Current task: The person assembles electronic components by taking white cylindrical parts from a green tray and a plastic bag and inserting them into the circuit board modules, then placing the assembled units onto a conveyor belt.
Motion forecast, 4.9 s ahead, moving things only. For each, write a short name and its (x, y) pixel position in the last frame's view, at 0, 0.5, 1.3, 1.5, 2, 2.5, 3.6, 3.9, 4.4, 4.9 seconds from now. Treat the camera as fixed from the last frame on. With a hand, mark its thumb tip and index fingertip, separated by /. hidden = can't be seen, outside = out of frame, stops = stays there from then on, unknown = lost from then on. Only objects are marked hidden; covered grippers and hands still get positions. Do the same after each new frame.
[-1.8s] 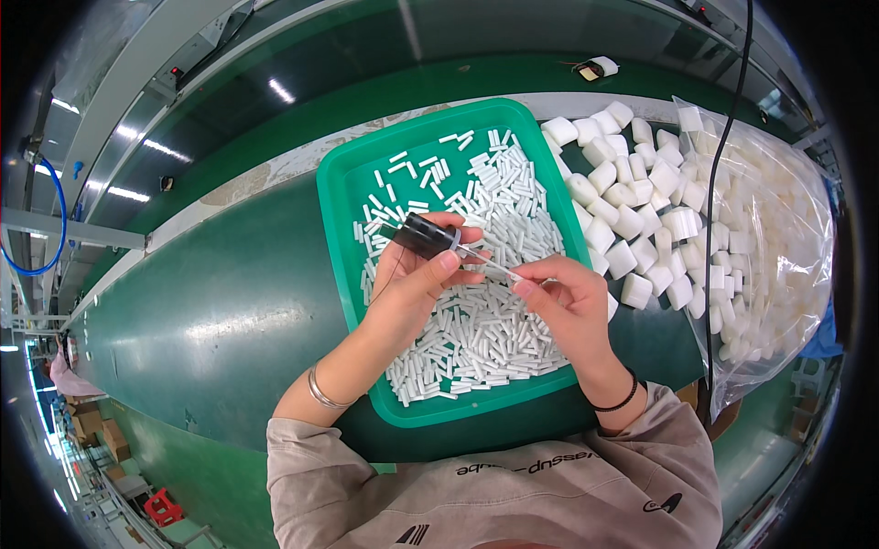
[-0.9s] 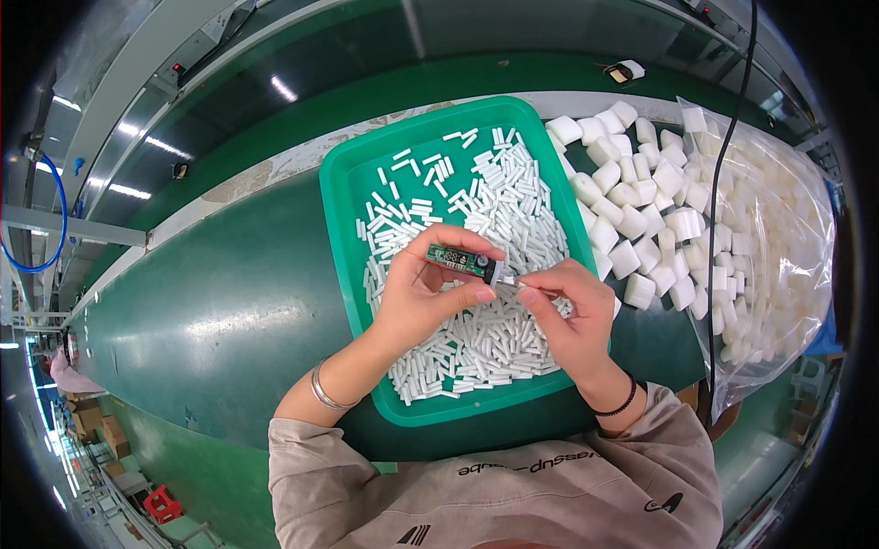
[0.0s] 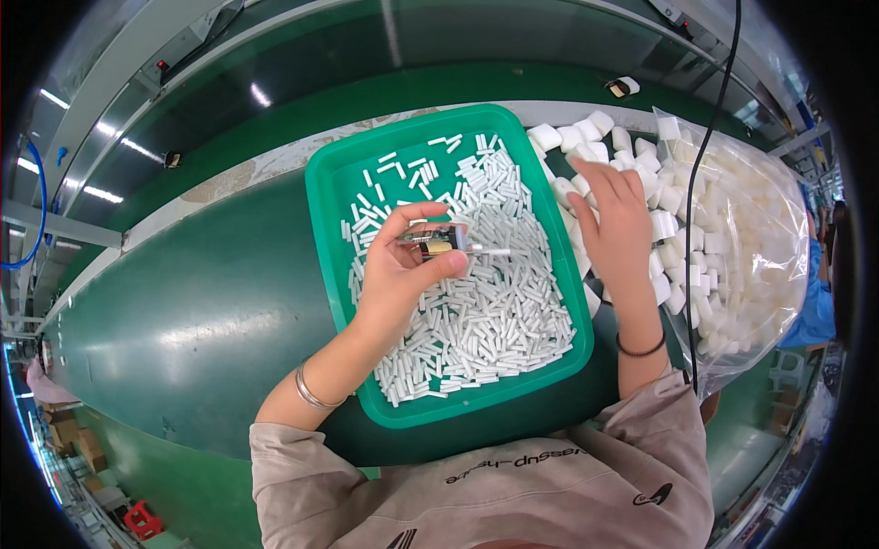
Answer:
black circuit board module: (442, 243) (431, 247) (452, 267) (454, 273) (457, 285) (302, 103) (433, 87) stops
black circuit board module: (173, 159) (173, 159) (173, 159) (173, 159) (173, 159) (173, 159) (326, 115) (435, 224) (422, 236) (435, 263)
white foam block: hidden (567, 213) (521, 270) (515, 277) (511, 289) (334, 99) (459, 84) stops
small white tube: (497, 253) (505, 245) (518, 268) (521, 274) hidden hidden hidden hidden hidden hidden
left hand: (463, 261)/(446, 213) (466, 266)/(446, 231) (481, 297)/(453, 255) (484, 303)/(464, 263) (488, 313)/(474, 275) (318, 110)/(293, 99) (338, 140)/(340, 124) (462, 250)/(445, 220) (454, 257)/(435, 228) (481, 283)/(451, 246)
right hand: (570, 205)/(573, 172) (569, 232)/(579, 191) (521, 288)/(530, 255) (512, 300)/(533, 254) (499, 315)/(531, 282) (489, 312)/(489, 279) (503, 293)/(501, 275) (514, 284)/(507, 267) (511, 287)/(500, 273) (513, 281)/(507, 268)

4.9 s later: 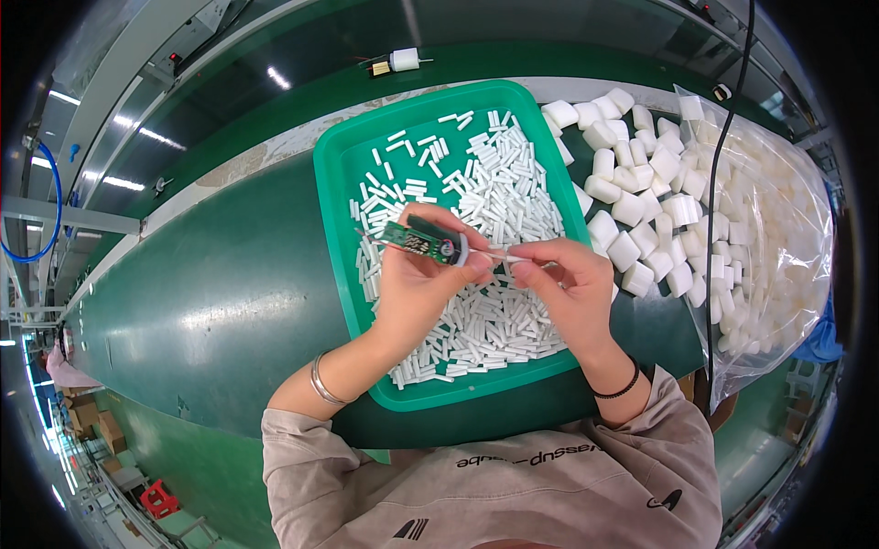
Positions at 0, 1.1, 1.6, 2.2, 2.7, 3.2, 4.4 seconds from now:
black circuit board module: (429, 242) (459, 252) (414, 242) (415, 254) (422, 245) (458, 279) (188, 155)
white foam block: hidden hidden (583, 180) (490, 258) (513, 266) (522, 286) (197, 144)
small white tube: (516, 259) (505, 271) (510, 237) (524, 260) (520, 249) hidden hidden
left hand: (487, 265)/(456, 224) (491, 278)/(474, 240) (488, 260)/(469, 225) (490, 275)/(476, 236) (478, 269)/(456, 221) (502, 318)/(476, 266) (203, 139)/(175, 149)
right hand: (523, 263)/(518, 249) (522, 272)/(534, 244) (607, 200)/(607, 168) (526, 268)/(538, 226) (520, 284)/(537, 243) (517, 309)/(549, 278) (485, 345)/(476, 304)

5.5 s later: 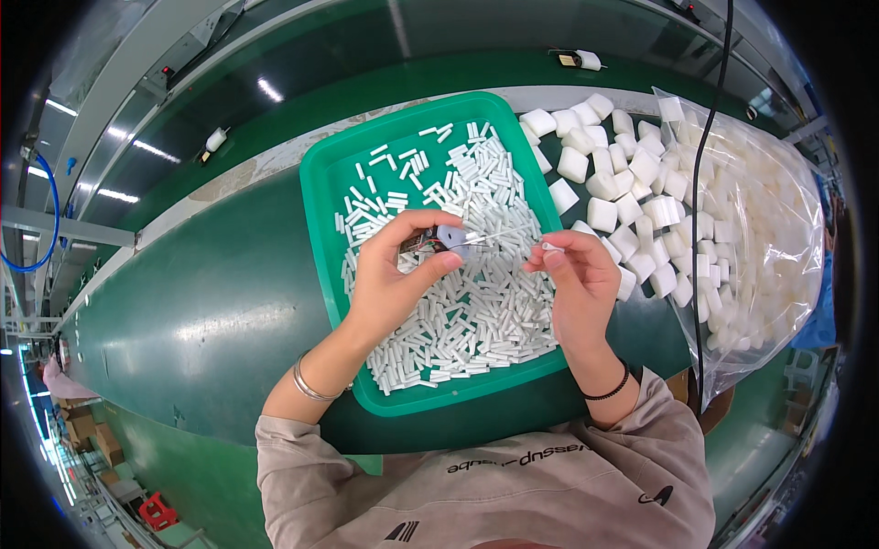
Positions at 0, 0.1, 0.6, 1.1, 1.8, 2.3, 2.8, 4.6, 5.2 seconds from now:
black circuit board module: (433, 240) (440, 242) (446, 257) (449, 273) (414, 241) (411, 236) (435, 249) (232, 159) (172, 193)
white foam block: hidden hidden hidden hidden hidden (494, 238) (507, 249) (228, 131) (179, 173)
small white tube: (551, 247) (551, 248) (533, 251) (504, 282) (495, 228) (486, 220) (506, 250) hidden hidden
left hand: (459, 260)/(456, 223) (462, 264)/(459, 226) (467, 279)/(474, 243) (479, 303)/(474, 222) (456, 247)/(449, 215) (446, 239)/(441, 216) (468, 274)/(458, 232) (244, 146)/(235, 143) (219, 190)/(207, 184)
right hand: (544, 257)/(543, 237) (547, 254)/(546, 237) (540, 257)/(543, 242) (509, 289)/(513, 276) (577, 216)/(562, 183) (526, 246)/(514, 203) (512, 269)/(513, 228) (494, 298)/(499, 256) (484, 359)/(470, 326)

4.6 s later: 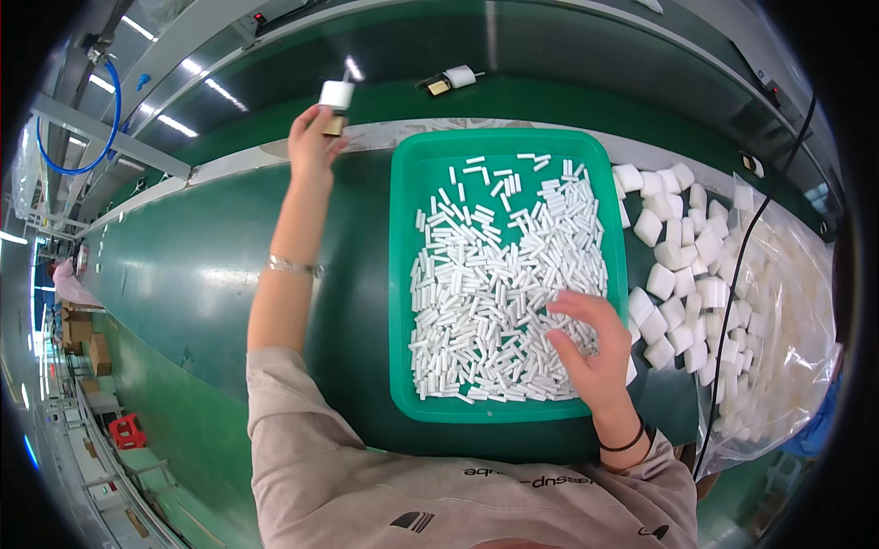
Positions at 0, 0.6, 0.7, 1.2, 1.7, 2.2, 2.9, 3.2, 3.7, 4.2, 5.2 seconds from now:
black circuit board module: (332, 124) (260, 138) stops
white foam block: (336, 95) (273, 120) stops
left hand: (342, 114)/(332, 108) (300, 149)/(288, 139) (317, 150)/(306, 139) (332, 144)/(323, 135) (359, 133)/(346, 114) (511, 235)/(511, 202) (549, 384)/(609, 318) (557, 384)/(601, 342) (565, 394)/(590, 356) (574, 382)/(586, 358) (589, 318)/(590, 309)
right hand: (555, 332)/(572, 296) (526, 386)/(525, 353) (528, 391)/(523, 358) (537, 376)/(541, 315) (533, 370)/(542, 317) (590, 336)/(594, 318) (636, 322)/(654, 286) (637, 317)/(651, 287) (632, 320)/(640, 295) (628, 322)/(631, 306) (625, 324)/(629, 307)

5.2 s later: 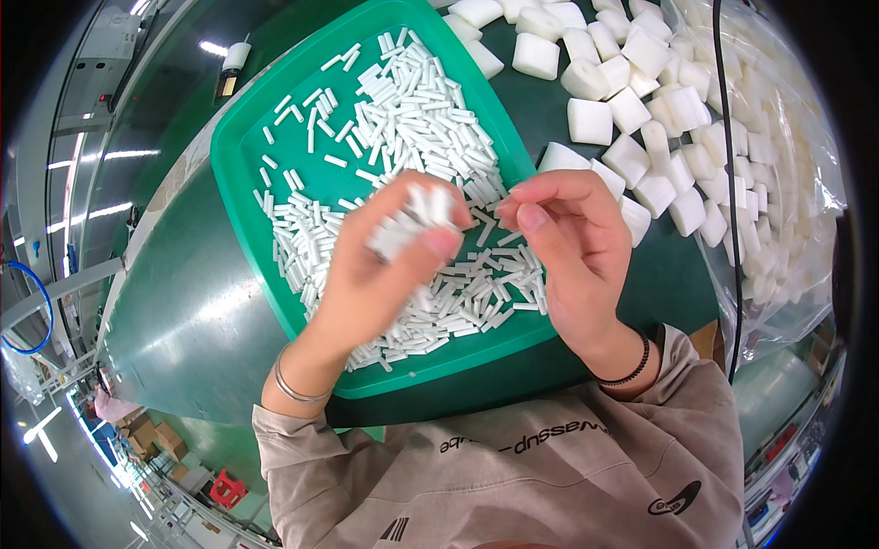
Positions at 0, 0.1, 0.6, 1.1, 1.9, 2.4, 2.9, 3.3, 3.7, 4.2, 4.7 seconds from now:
handful of small white tubes: (412, 220) (374, 221) (353, 203) (343, 209) (212, 166) (297, 180) (436, 229) (440, 216) (445, 217) hidden hidden
left hand: (454, 237)/(460, 218) (359, 171)/(414, 185) (300, 144)/(369, 144) (308, 143)/(350, 180) (195, 129)/(215, 135) (293, 133)/(330, 155) (451, 178)/(471, 224) (465, 180)/(478, 225) (463, 179)/(479, 220) (480, 238)/(465, 197) (332, 95)/(317, 84)
right hand: (527, 219)/(523, 191) (525, 221)/(521, 193) (527, 220)/(523, 197) (525, 221)/(521, 197) (514, 227)/(506, 208) (433, 329)/(421, 291) (478, 281)/(466, 267) (481, 260)/(465, 242) (479, 247)/(465, 225) (515, 233)/(564, 170) (468, 283)/(469, 239)

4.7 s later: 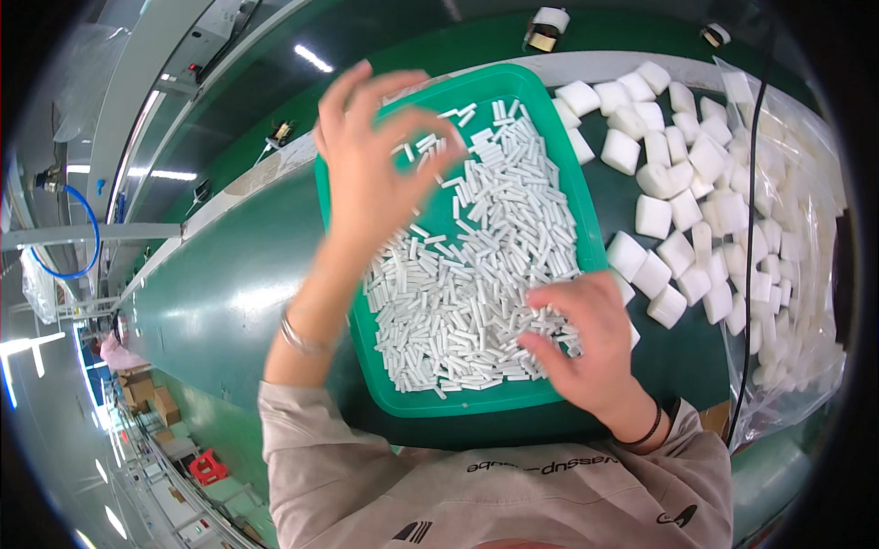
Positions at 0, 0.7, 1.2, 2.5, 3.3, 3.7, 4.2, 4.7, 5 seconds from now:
black circuit board module: (282, 133) (266, 80) (423, 252) (464, 298) (409, 302) (433, 313) (465, 321) (466, 332) (408, 236)
white foam block: hidden hidden hidden hidden (572, 275) (562, 298) (565, 317) (565, 315) (512, 219)
small white tube: hidden (515, 331) (545, 298) (558, 305) (542, 272) hidden hidden hidden hidden
left hand: (450, 148)/(440, 134) (280, 84)/(277, 89) (479, 272)/(464, 218) (515, 307)/(496, 262) (482, 294)/(462, 246) (508, 322)/(496, 270) (525, 344)/(524, 296) (527, 338)/(521, 296) (460, 235)/(443, 193)
right hand: (534, 336)/(546, 300) (524, 333)/(529, 327) (549, 308)/(544, 288) (576, 295)/(591, 277) (579, 289)/(596, 248) (554, 326)/(599, 269) (546, 343)/(587, 304) (560, 334)/(600, 303) (538, 335)/(597, 242)

